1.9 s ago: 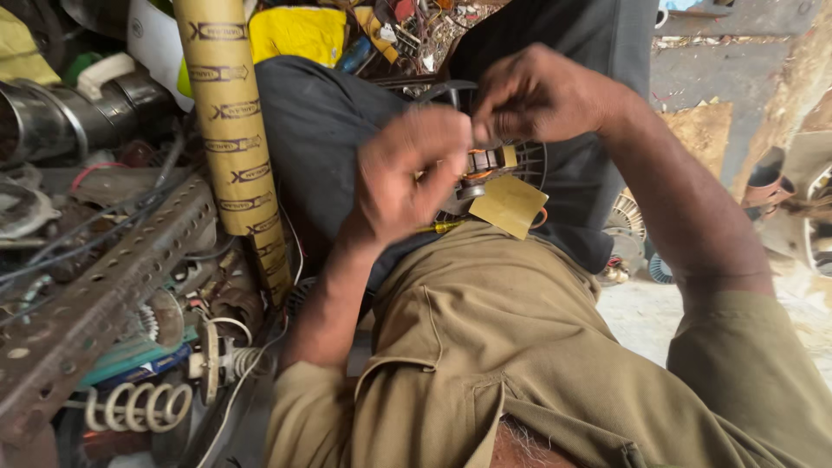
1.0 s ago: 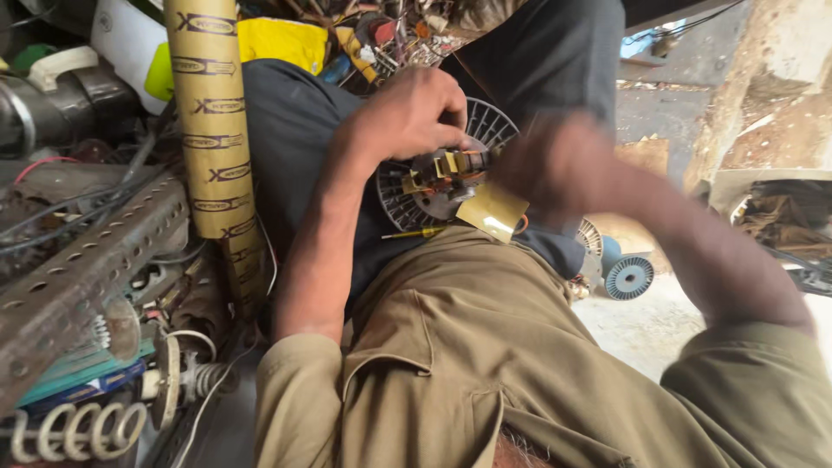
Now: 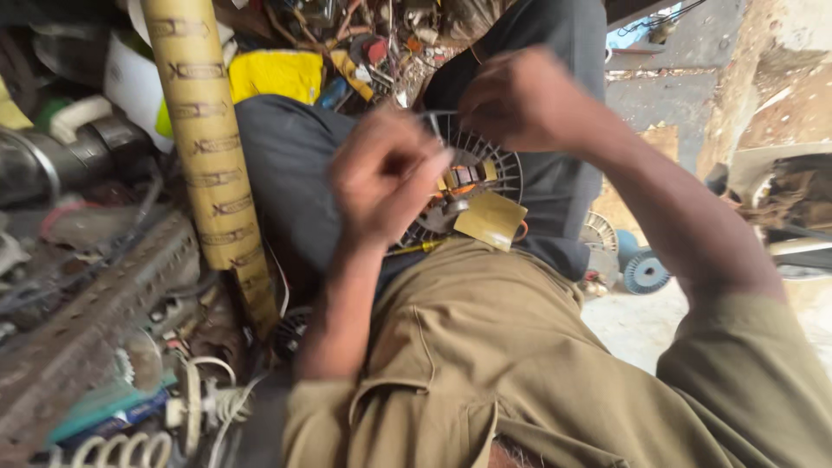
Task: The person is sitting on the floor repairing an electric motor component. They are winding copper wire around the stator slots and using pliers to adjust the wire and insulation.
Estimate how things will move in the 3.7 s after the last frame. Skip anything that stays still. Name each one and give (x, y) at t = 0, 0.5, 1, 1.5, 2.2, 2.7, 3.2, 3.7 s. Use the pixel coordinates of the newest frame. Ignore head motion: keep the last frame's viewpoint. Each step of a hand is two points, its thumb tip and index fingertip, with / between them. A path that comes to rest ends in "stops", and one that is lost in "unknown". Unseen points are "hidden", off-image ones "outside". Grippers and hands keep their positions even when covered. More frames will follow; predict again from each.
motor stator with shaft and copper coils: (460, 177) (471, 161) (473, 164) (454, 173) (468, 163) (468, 167) (452, 172) (468, 168)
thin copper wire: (462, 109) (456, 108) (488, 51) (458, 184) (455, 111) (458, 144) (479, 74) (442, 110)
left hand: (444, 154)/(432, 149) (446, 179)/(430, 190) (459, 204)/(446, 211) (460, 215)/(461, 206) (434, 178)/(424, 177) (465, 208)/(456, 204) (475, 218)/(471, 213) (464, 138)/(458, 139)
right hand: (474, 114)/(470, 104) (469, 118)/(464, 106) (483, 151)/(476, 144) (490, 191)/(470, 173) (467, 123)/(466, 114) (471, 157)/(460, 145) (501, 198)/(476, 174) (521, 248)/(495, 230)

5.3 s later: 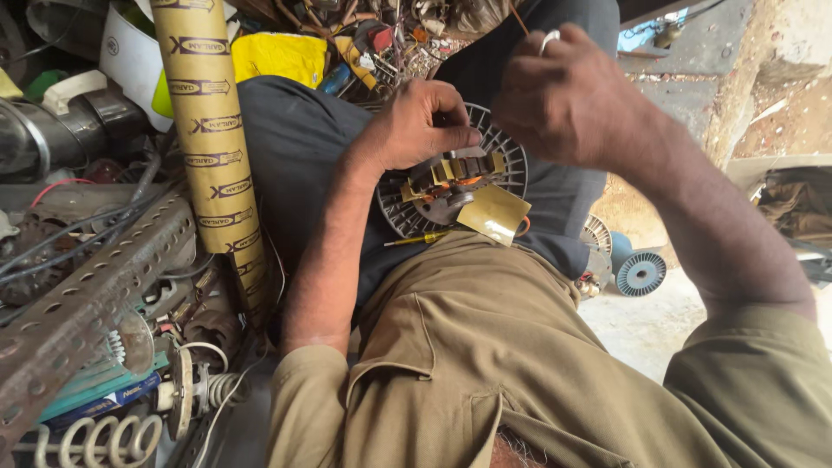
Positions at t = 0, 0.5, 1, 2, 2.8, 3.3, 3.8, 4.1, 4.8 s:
motor stator with shaft and copper coils: (452, 173) (444, 194) (444, 194) (448, 155) (462, 143) (462, 147) (469, 143) (453, 153) (458, 148)
thin copper wire: (517, 18) (485, 62) (505, 34) (459, 157) (444, 111) (476, 42) (487, 72) (501, 94) (453, 83)
left hand: (472, 139)/(455, 132) outside unknown
right hand: (502, 130)/(499, 116) (485, 181)/(478, 160) (493, 157)/(474, 138) (489, 157)/(482, 147) (453, 131)/(453, 115) (480, 154)/(480, 135) (498, 194)/(494, 176) (506, 129)/(499, 118) (515, 207)/(503, 197)

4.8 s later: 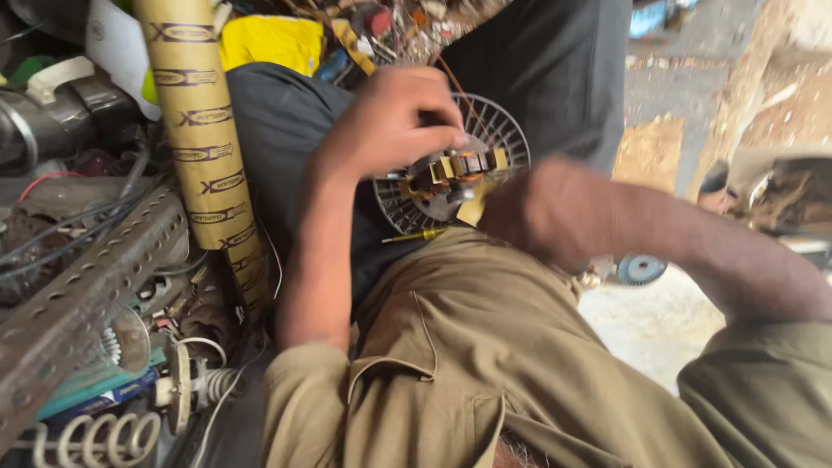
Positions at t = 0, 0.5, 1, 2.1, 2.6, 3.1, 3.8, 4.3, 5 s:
motor stator with shaft and copper coils: (455, 168) (443, 176) (456, 161) (463, 171) (472, 160) (468, 159) (459, 169) stops
thin copper wire: (452, 81) (494, 149) (497, 72) (472, 40) (480, 27) (450, 119) (466, 84) (524, 115) (488, 72)
left hand: (480, 136)/(475, 123) (487, 131)/(473, 115) (474, 127)/(454, 116) (456, 133)/(437, 133) (446, 169)/(435, 167) (447, 199)/(440, 194) (455, 138)/(441, 136) (442, 123)/(440, 103) (469, 130)/(446, 122)
right hand: (516, 214)/(503, 203) (510, 163)/(504, 153) (491, 108)/(485, 99) (490, 113)/(484, 103) (473, 112)/(473, 104) (475, 142)/(470, 129) (482, 97)/(484, 86) (544, 123)/(537, 115) (510, 46)/(512, 39)

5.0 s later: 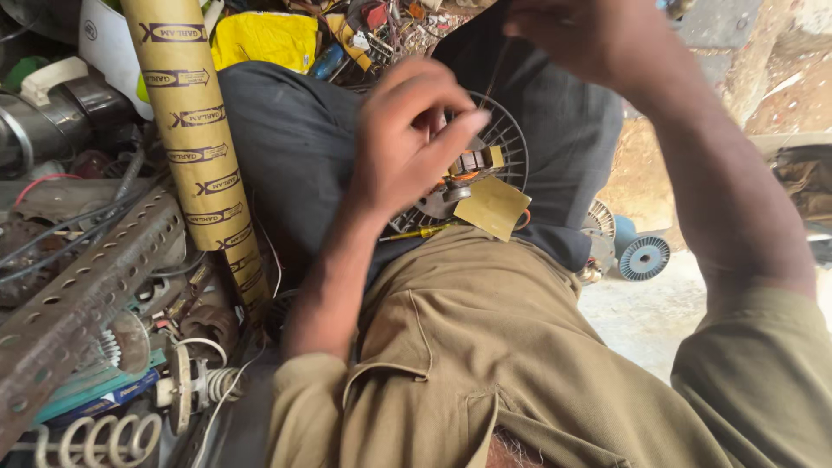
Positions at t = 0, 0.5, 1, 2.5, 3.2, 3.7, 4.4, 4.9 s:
motor stator with shaft and copper coils: (465, 162) (473, 160) (483, 154) (455, 167) (458, 166) (452, 170) (490, 156) (454, 157)
thin copper wire: (497, 68) (459, 96) (492, 62) (509, 113) (477, 212) (489, 166) (480, 217) (464, 54)
left hand: (477, 127)/(454, 118) (455, 185)/(448, 183) (459, 160)/(460, 151) (500, 115)/(481, 102) (479, 120)/(472, 111) (486, 124)/(471, 114) (473, 159)/(473, 148) (488, 121)/(476, 106)
right hand: (520, 41)/(523, 34) (470, 92)/(476, 78) (507, 230)/(486, 208) (516, 142)/(510, 130) (522, 216)/(512, 199) (513, 189)/(501, 175) (518, 196)/(516, 195) (513, 197)/(500, 185)

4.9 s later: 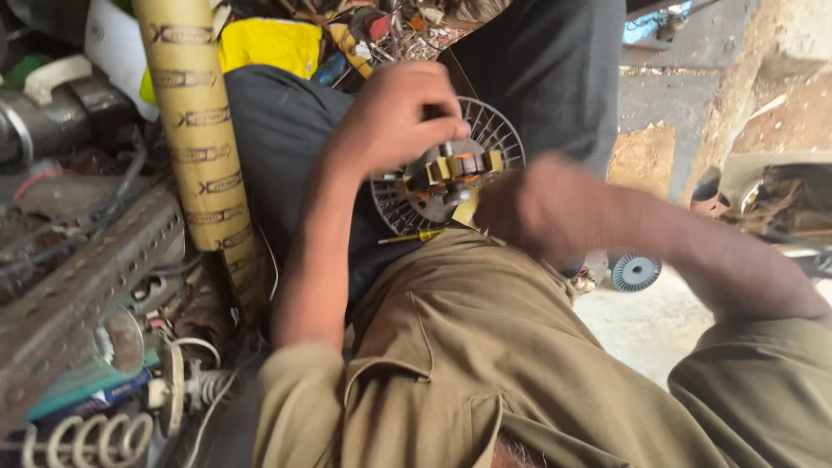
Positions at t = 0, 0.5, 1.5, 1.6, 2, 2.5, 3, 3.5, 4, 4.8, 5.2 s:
motor stator with shaft and copper coils: (451, 168) (441, 180) (474, 172) (453, 181) (468, 167) (471, 166) (467, 171) (454, 178) (456, 171) (456, 176) (460, 177)
thin copper wire: (460, 72) (488, 161) (483, 83) (550, 33) (459, 109) (455, 118) (459, 148) (472, 73) (469, 196) (471, 91) (478, 66)
left hand: (483, 134)/(472, 119) (488, 150)/(468, 137) (472, 149)/(455, 145) (497, 134)/(476, 120) (449, 153)/(437, 153) (447, 192)/(436, 197) (447, 208)/(446, 201) (458, 208)/(457, 197) (450, 171)/(439, 173) (460, 143)/(439, 147) (452, 190)/(434, 200)
right hand: (508, 206)/(496, 195) (508, 178)/(504, 173) (492, 110)/(484, 102) (508, 141)/(503, 135) (473, 114)/(472, 107) (475, 136)/(468, 126) (482, 164)/(475, 154) (488, 190)/(477, 181) (496, 205)/(477, 192) (491, 116)/(484, 103) (481, 171)/(471, 160)

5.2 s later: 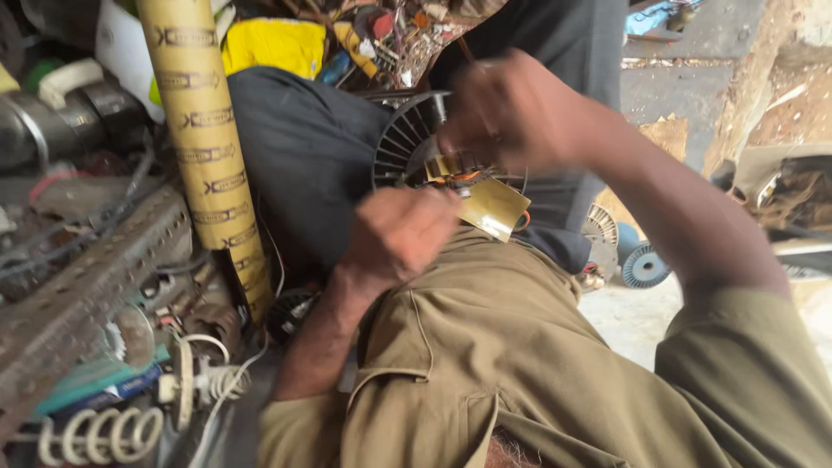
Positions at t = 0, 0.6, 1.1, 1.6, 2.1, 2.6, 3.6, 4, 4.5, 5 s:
motor stator with shaft and copper coils: (451, 166) (451, 161) (430, 168) (456, 160) (449, 163) (427, 170) (442, 164) (456, 160) (427, 166) (450, 165)
thin copper wire: (465, 49) (442, 133) (447, 70) (439, 74) (435, 72) (467, 66) (470, 78) (440, 111) (457, 54) (460, 219)
left hand: (443, 181)/(425, 192) (447, 195)/(437, 193) (448, 194)/(437, 190) (455, 161)/(451, 152) (459, 136)/(450, 126) (471, 123)/(449, 104) (460, 126)/(439, 122) (441, 202)/(429, 202) (448, 194)/(443, 186) (459, 134)/(451, 127)
right hand: (473, 160)/(462, 148) (465, 144)/(452, 127) (477, 188)/(459, 177) (493, 203)/(476, 190) (510, 212)/(495, 198) (514, 169)/(486, 150) (483, 114)/(476, 106) (455, 126)/(459, 117) (468, 190)/(456, 178) (494, 232)/(480, 220)

